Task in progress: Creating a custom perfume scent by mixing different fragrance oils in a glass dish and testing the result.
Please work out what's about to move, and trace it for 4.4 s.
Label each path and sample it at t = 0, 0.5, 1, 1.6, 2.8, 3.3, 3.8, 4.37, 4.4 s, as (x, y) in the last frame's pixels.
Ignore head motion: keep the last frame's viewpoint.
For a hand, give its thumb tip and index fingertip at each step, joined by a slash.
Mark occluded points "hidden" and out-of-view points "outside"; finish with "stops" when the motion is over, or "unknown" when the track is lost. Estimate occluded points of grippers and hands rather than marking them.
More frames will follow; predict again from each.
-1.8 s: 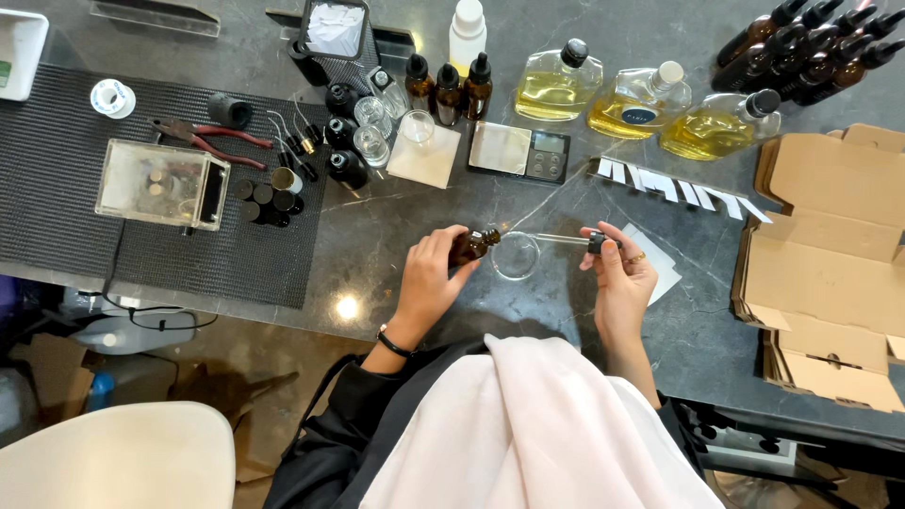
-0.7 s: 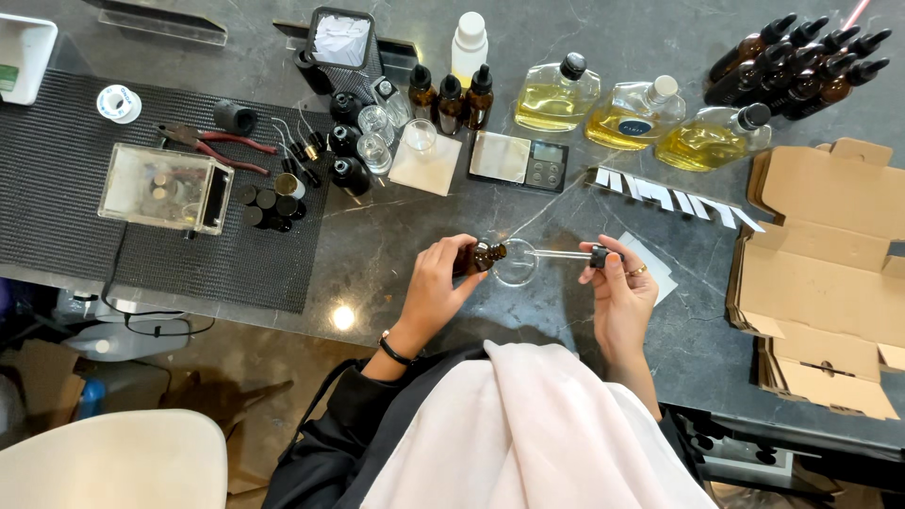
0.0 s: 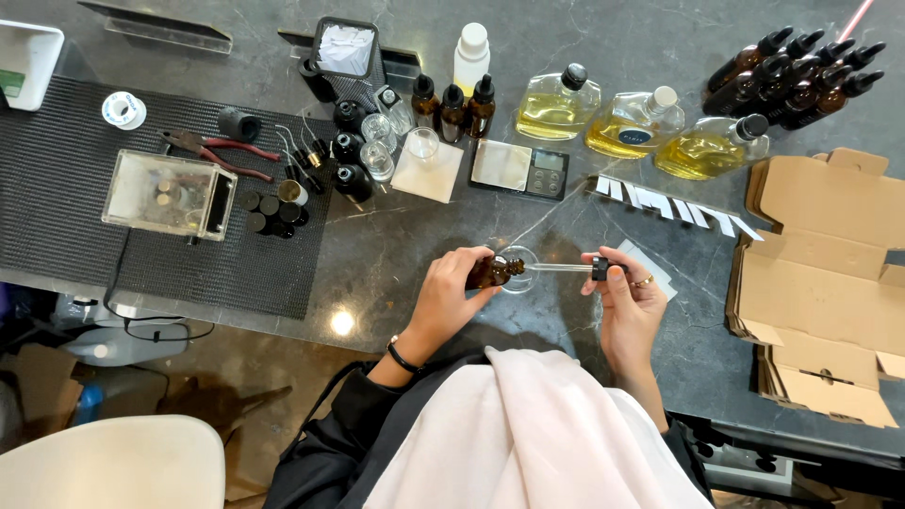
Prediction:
amber glass bottle: (493, 271) (499, 286) (489, 283) (485, 249) (496, 123) (504, 123) stops
black dropper cap with glass pipette: (594, 269) (534, 283) (524, 273) (525, 236) hidden hidden hidden (514, 97) (514, 97)
amber glass bottle: (481, 115) (481, 115) (481, 115) (481, 115) (481, 115) (478, 117) (484, 102) (499, 262) (499, 264)
black dropper cap with glass pipette: (485, 89) (485, 89) (485, 89) (485, 89) (485, 89) (483, 95) (509, 88) (549, 244) (556, 248)
left hand: (496, 292)/(490, 256) (510, 307)/(509, 266) (505, 305)/(498, 263) (506, 269)/(486, 227) (476, 263)/(462, 224) (475, 262)/(462, 222) (470, 241)/(449, 201) (511, 280)/(506, 237) (510, 283)/(506, 241)
right hand: (612, 268)/(602, 250) (537, 288)/(525, 269) (527, 286)/(516, 257) (504, 261)/(510, 233) (494, 130)/(490, 81) (482, 115)/(481, 89) (502, 105)/(500, 79) (546, 243)/(527, 231) (554, 242)/(533, 233)

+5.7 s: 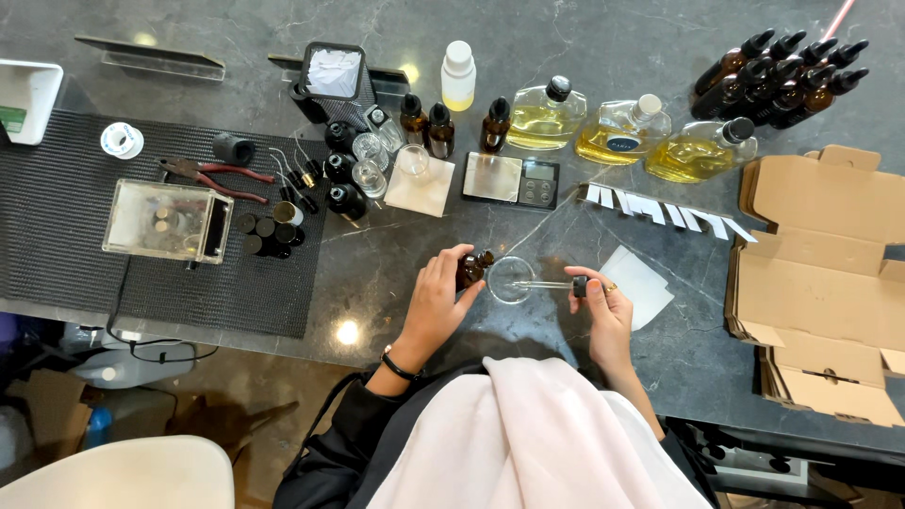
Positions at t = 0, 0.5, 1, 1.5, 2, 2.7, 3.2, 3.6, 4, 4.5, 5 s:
amber glass bottle: (471, 269) (471, 270) (484, 280) (497, 294) (477, 288) (455, 223) (465, 132) stops
black dropper cap with glass pipette: (574, 286) (566, 285) (590, 280) (529, 291) (499, 281) (494, 220) hidden hidden hidden hidden (468, 106)
amber glass bottle: (440, 139) (440, 139) (440, 139) (440, 139) (440, 139) (440, 139) (440, 139) (440, 139) (440, 134) (431, 139) (474, 287)
black dropper cap with glass pipette: (440, 113) (440, 113) (440, 113) (440, 113) (440, 113) (440, 113) (440, 113) (440, 113) (436, 113) (440, 129) (529, 258)
left hand: (481, 285)/(471, 249) (483, 286)/(471, 248) (492, 297)/(487, 260) (508, 313)/(503, 264) (499, 309)/(477, 254) (482, 263)/(425, 231) (462, 279)/(428, 246) (457, 276)/(425, 244) (456, 276)/(428, 243) (447, 264)/(417, 233) (485, 316)/(478, 266)
right hand: (594, 278)/(569, 269) (580, 277)/(562, 271) (617, 273)/(586, 260) (526, 294)/(516, 266) (484, 307)/(481, 258) (477, 231)/(482, 220) (467, 131)/(470, 115) (466, 122)/(464, 106) (437, 149)/(432, 102) (438, 135)/(440, 119) (523, 267)/(515, 232)

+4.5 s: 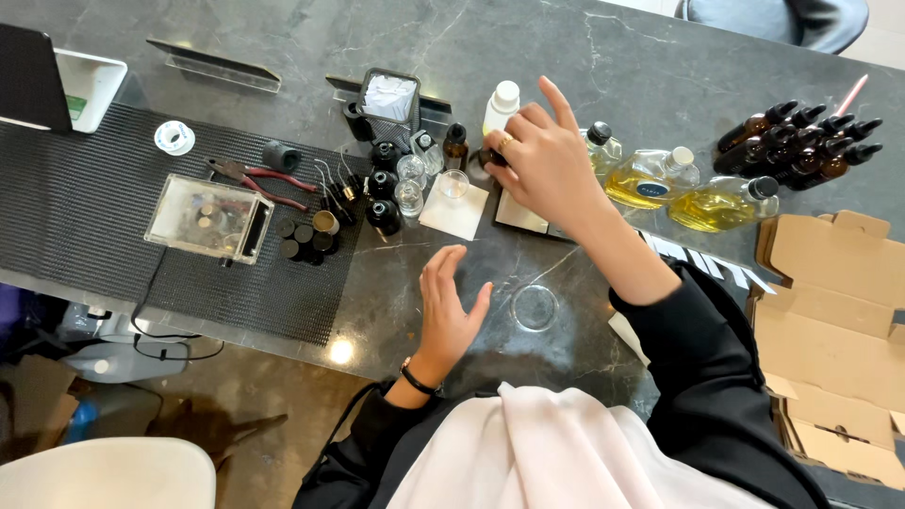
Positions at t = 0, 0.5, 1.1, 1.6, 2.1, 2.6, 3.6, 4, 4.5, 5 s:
amber glass bottle: (482, 164) (507, 308) (492, 294) (492, 293) (494, 294) (498, 295) (515, 302) (518, 305) (521, 309) (524, 319)
black dropper cap with glass pipette: (498, 156) (575, 283) (605, 304) (601, 301) (599, 284) (601, 285) (614, 286) (598, 290) (589, 298) (564, 311)
left hand: (485, 283)/(461, 250) (517, 338)/(514, 288) (505, 312)/(493, 275) (505, 314)/(493, 276) (507, 314)/(496, 276) (511, 316)/(499, 278) (522, 323)/(515, 284) (523, 324)/(520, 286) (523, 330)/(524, 290) (531, 344)/(531, 302)
right hand: (491, 161)/(495, 146) (565, 292)/(558, 258) (621, 298)/(611, 288) (614, 297)/(607, 286) (614, 282)/(608, 271) (615, 281)/(608, 270) (635, 284)/(623, 270) (613, 287)/(602, 274) (602, 293)/(591, 280) (554, 313)/(558, 301)

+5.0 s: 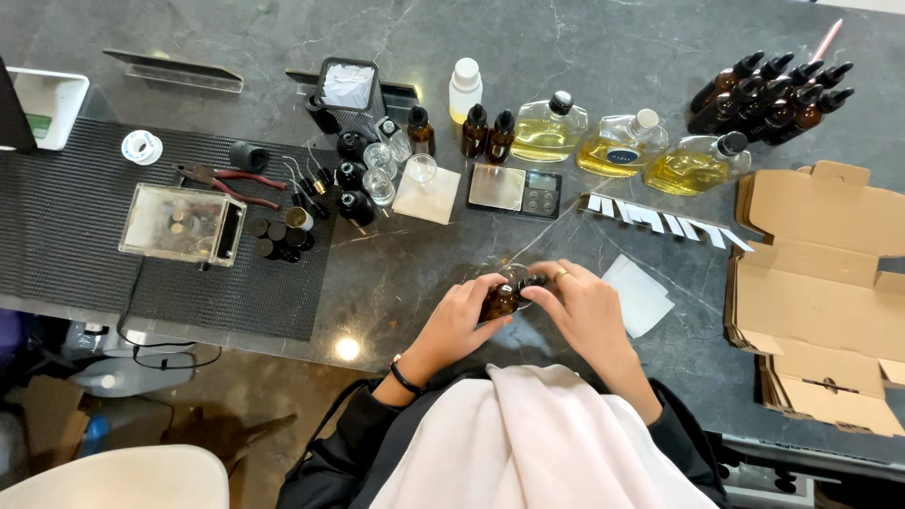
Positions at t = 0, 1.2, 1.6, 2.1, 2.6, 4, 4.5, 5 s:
amber glass bottle: (501, 298) (489, 287) (461, 217) (441, 143) (444, 135) hidden hidden hidden
black dropper cap with glass pipette: (533, 286) (517, 278) (490, 196) hidden hidden hidden hidden hidden
round clear glass dish: (513, 286) (513, 286) (513, 286) (513, 286) (513, 286) (448, 279) (438, 279) (439, 272)
left hand: (509, 322)/(505, 280) (498, 303)/(493, 265) (482, 276)/(439, 230) (501, 328)/(476, 271) (519, 323)/(503, 260) (465, 299)/(430, 255) (456, 300)/(421, 256) (457, 294)/(423, 248)
right hand: (525, 288)/(530, 276) (507, 283)/(500, 271) (481, 211)/(474, 189) (450, 132)/(445, 113) (452, 146)/(460, 123) (395, 86)/(383, 89) (385, 85)/(373, 94) (387, 65)/(366, 80)

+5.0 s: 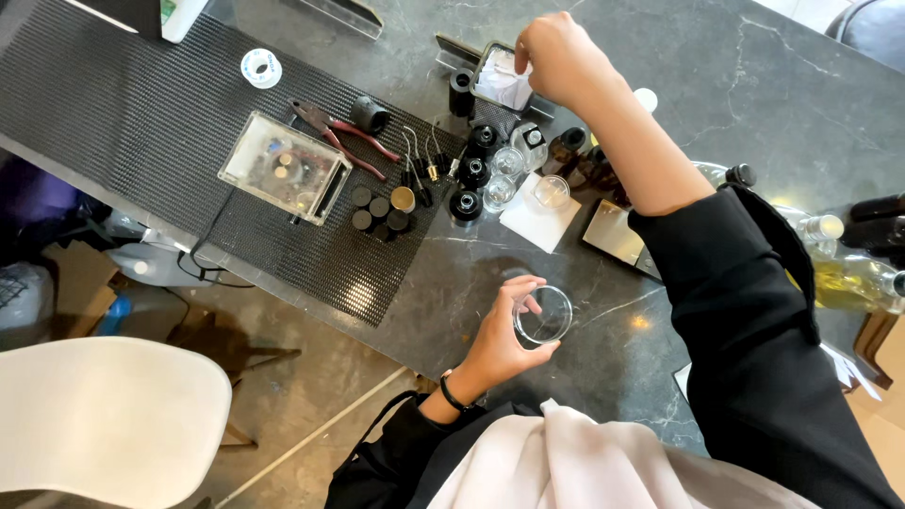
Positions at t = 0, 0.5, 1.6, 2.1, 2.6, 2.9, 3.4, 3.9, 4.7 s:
round clear glass dish: (543, 314) (550, 312) (667, 390) (696, 393) (676, 388) (670, 387) (672, 397) (669, 402) (666, 394)
white paper test strip: hidden hidden (751, 413) (753, 414) (711, 406) (708, 397) (702, 434) (721, 418) (695, 400)
left hand: (557, 345)/(540, 288) (563, 343)/(548, 286) (675, 441)/(687, 346) (704, 455)/(710, 343) (680, 450)/(694, 338) (673, 450)/(677, 334) (673, 459)/(679, 349) (665, 464)/(677, 354) (667, 452)/(670, 351)
right hand: (556, 68)/(524, 75) (515, 105)/(530, 71) (767, 428)/(749, 415) (763, 426)/(757, 420) (718, 420)/(708, 411) (721, 412)/(706, 400) (714, 447)/(701, 437) (732, 433)/(717, 418) (707, 418)/(703, 401)

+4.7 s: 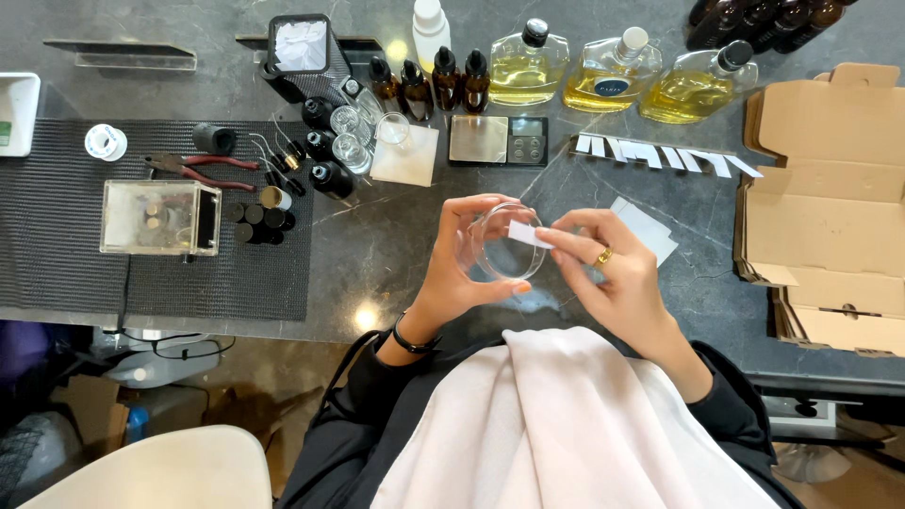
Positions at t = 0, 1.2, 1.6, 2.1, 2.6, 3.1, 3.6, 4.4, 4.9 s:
white paper test strip: (540, 238) (524, 277) (531, 271) (551, 275) (698, 130) (677, 136) (666, 140) (645, 162) (654, 151)
left hand: (529, 292)/(495, 204) (540, 307)/(503, 223) (544, 308)/(508, 222) (536, 299)/(497, 214) (536, 293)/(506, 216) (532, 285)/(491, 209) (530, 283)/(487, 209) (525, 286)/(483, 212) (527, 285)/(492, 214)
right hand: (559, 249)/(544, 235) (543, 282)/(523, 278) (548, 278)/(528, 271) (566, 277)/(549, 269) (698, 130)/(693, 128) (671, 144)/(668, 137) (671, 148)/(666, 143) (677, 170)/(658, 155) (737, 186)/(701, 130)

